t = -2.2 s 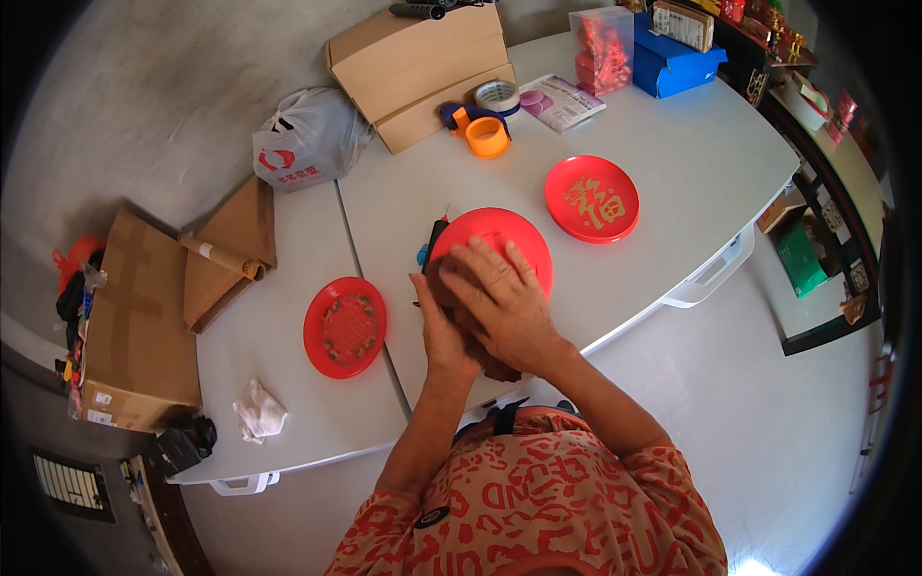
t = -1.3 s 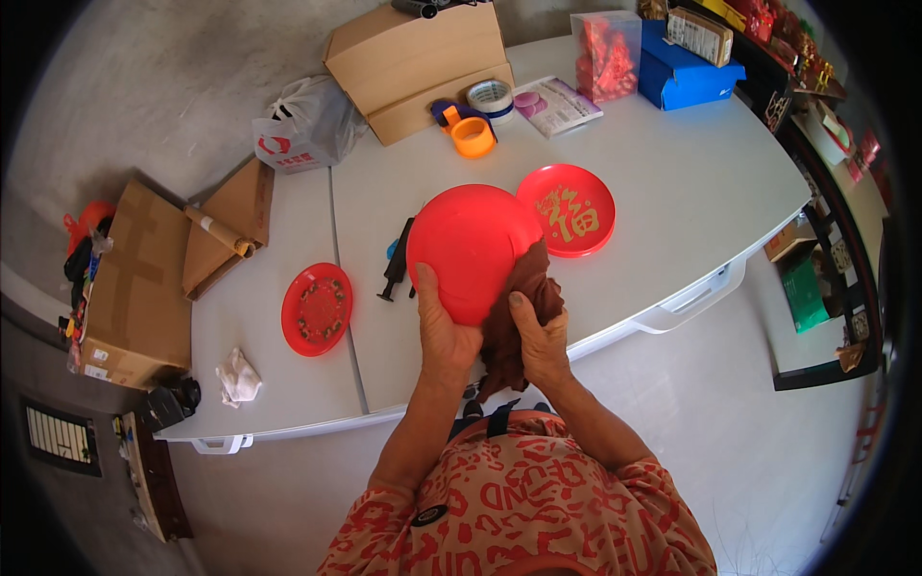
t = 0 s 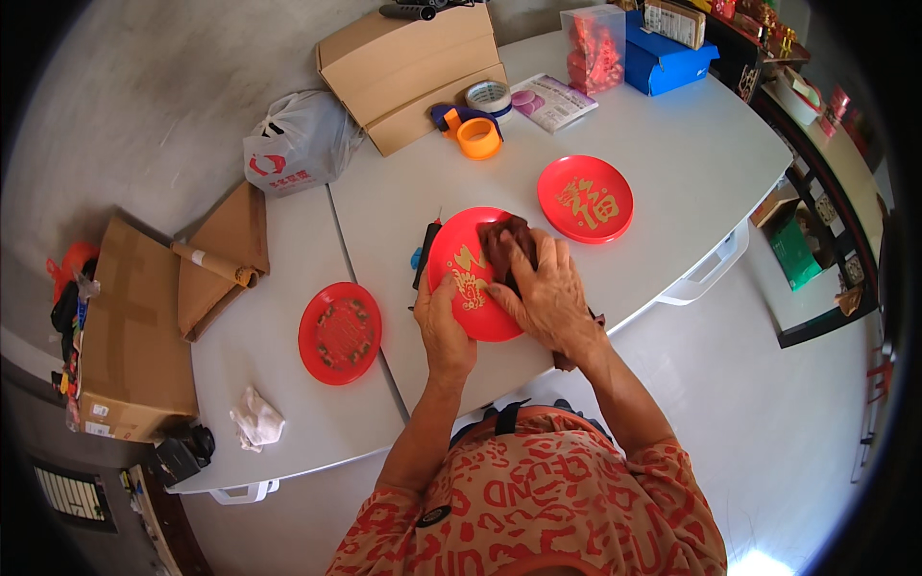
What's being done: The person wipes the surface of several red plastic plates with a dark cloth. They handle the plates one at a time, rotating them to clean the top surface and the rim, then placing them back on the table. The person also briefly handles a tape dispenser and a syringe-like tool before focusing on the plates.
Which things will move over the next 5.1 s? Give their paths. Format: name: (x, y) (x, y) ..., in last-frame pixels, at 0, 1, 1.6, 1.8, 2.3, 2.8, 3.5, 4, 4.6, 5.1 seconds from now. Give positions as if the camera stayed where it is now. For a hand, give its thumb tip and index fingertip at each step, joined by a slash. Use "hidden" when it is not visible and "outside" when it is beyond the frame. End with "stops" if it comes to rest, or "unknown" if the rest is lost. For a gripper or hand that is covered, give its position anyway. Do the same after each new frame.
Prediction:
red plate with gold character: (483, 274) (455, 277) (466, 273) (466, 275) (412, 261) (474, 264) (588, 194) (578, 207) (577, 235) (585, 225)
dark brown cloth: (511, 248) (507, 268) (474, 246) (453, 273) (515, 300) (513, 317) stops
left hand: (448, 276)/(456, 251) (403, 277)/(426, 260) (408, 276)/(434, 249) (402, 277)/(433, 253) (348, 278)/(374, 259) (413, 261)/(438, 244) (545, 184)/(536, 172) (533, 196)/(524, 188) (537, 227)/(525, 226) (448, 266)/(433, 254)
right hand: (508, 277)/(512, 238) (498, 285)/(489, 255) (472, 266)/(462, 224) (457, 301)/(428, 274) (497, 325)/(469, 310) (527, 280)/(538, 247) (629, 211)/(637, 196) (621, 217)/(627, 207) (624, 239)/(630, 229) (565, 252)/(564, 236)

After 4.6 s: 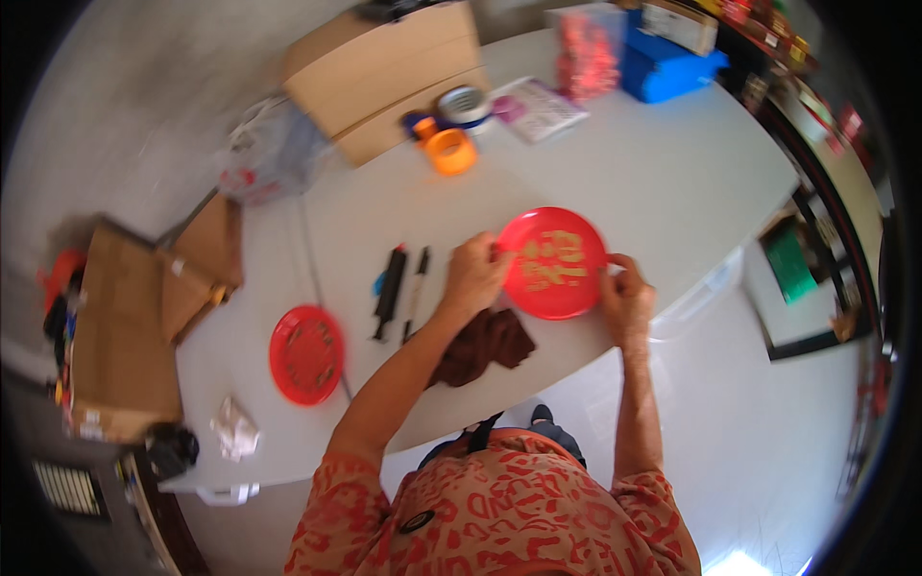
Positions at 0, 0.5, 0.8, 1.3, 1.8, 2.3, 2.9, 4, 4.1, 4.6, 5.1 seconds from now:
red plate with floral pattern: (307, 354) (307, 354) (318, 352) (332, 354) (342, 368) (344, 336) (480, 350) (452, 334) (450, 334) (448, 355) (456, 374)
dark brown cloth: (483, 346) (483, 346) (479, 341) (503, 334) (503, 334) (474, 344) (502, 322) (482, 346) (466, 344) (430, 370) (468, 304)
left hand: (508, 252)/(496, 249) (405, 300)/(391, 285) (290, 355)/(276, 353) (293, 357)/(291, 361) (308, 382)/(312, 360) (319, 357)/(312, 331) (444, 376)/(434, 339) (420, 359)/(409, 322) (415, 359)/(409, 322) (374, 355)/(407, 326) (415, 374)/(415, 335)
right hand: (602, 268)/(610, 257) (529, 290)/(530, 273) (444, 354)/(434, 326) (367, 365)/(366, 342) (387, 360)/(399, 338) (452, 366)/(452, 334) (489, 364)/(498, 332) (472, 377)/(478, 350) (463, 375)/(461, 349) (419, 403)/(398, 379) (449, 338)/(441, 323)

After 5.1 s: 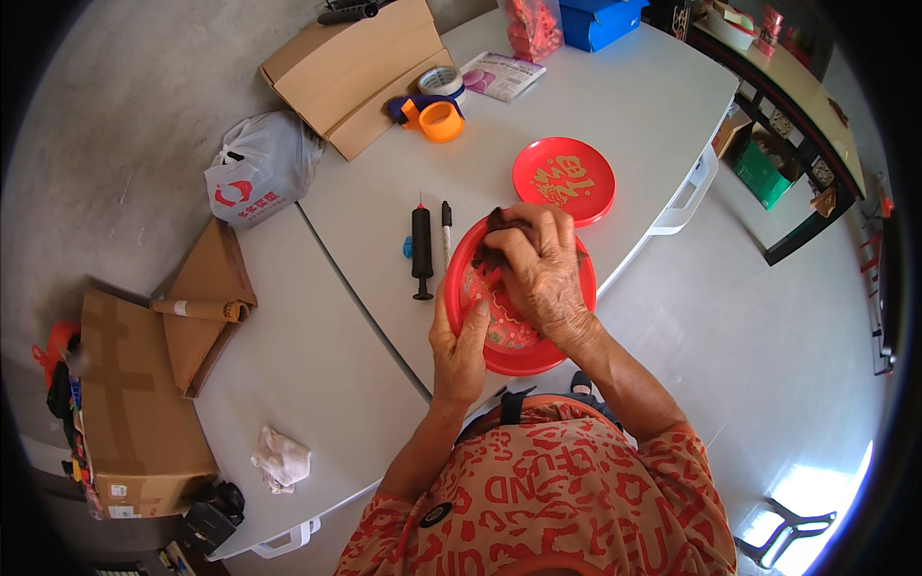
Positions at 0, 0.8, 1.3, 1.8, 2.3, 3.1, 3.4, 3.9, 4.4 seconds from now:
red plate with floral pattern: (519, 292) (492, 297) (515, 313) (496, 312) (492, 331) (504, 299) (482, 292) (472, 291) (472, 297)
dark brown cloth: (504, 235) (533, 239) (507, 256) (542, 258) (487, 268) (497, 252) (459, 258) (496, 319) (503, 285)
left hand: (482, 300)/(469, 267) (456, 317)/(446, 276) (473, 320)/(468, 284) (460, 329)/(449, 294) (456, 307)/(462, 287) (438, 292)/(447, 269) (415, 294)/(427, 270) (412, 297)/(423, 276) (410, 307)/(420, 283)
right hand: (502, 259)/(495, 240) (519, 268)/(517, 246) (504, 285)/(498, 271) (531, 284)/(527, 263) (504, 295)/(478, 281) (490, 291)/(485, 246) (466, 295)/(452, 246) (505, 342)/(508, 321) (517, 318)/(502, 282)

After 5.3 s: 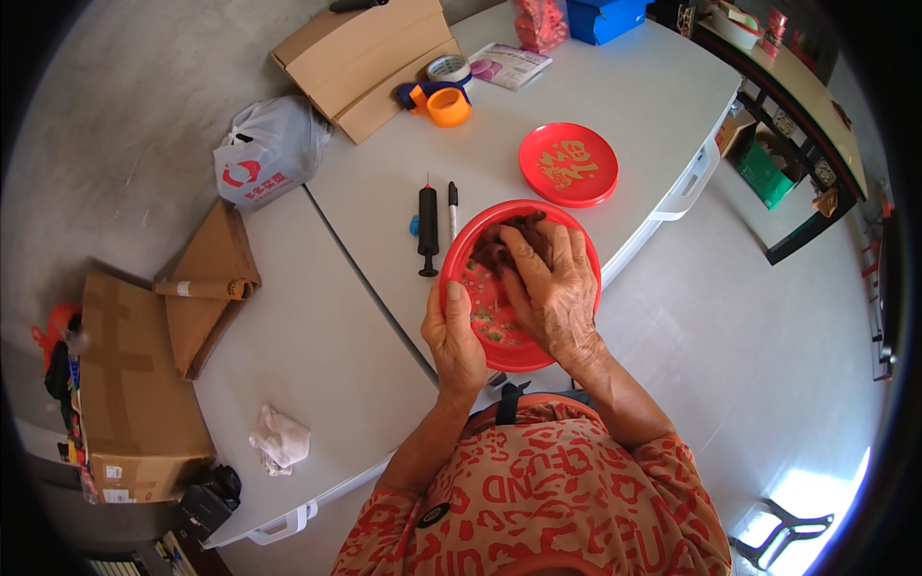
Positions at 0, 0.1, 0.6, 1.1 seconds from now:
red plate with floral pattern: (520, 285) (518, 286) (530, 293) (526, 308)
left hand: (444, 284)/(466, 261) (440, 285)/(465, 263) (456, 283)/(476, 262) (480, 292)/(476, 262)
right hand: (511, 277)/(505, 235) (501, 289)/(491, 253) (505, 283)/(498, 251) (511, 265)/(497, 231)

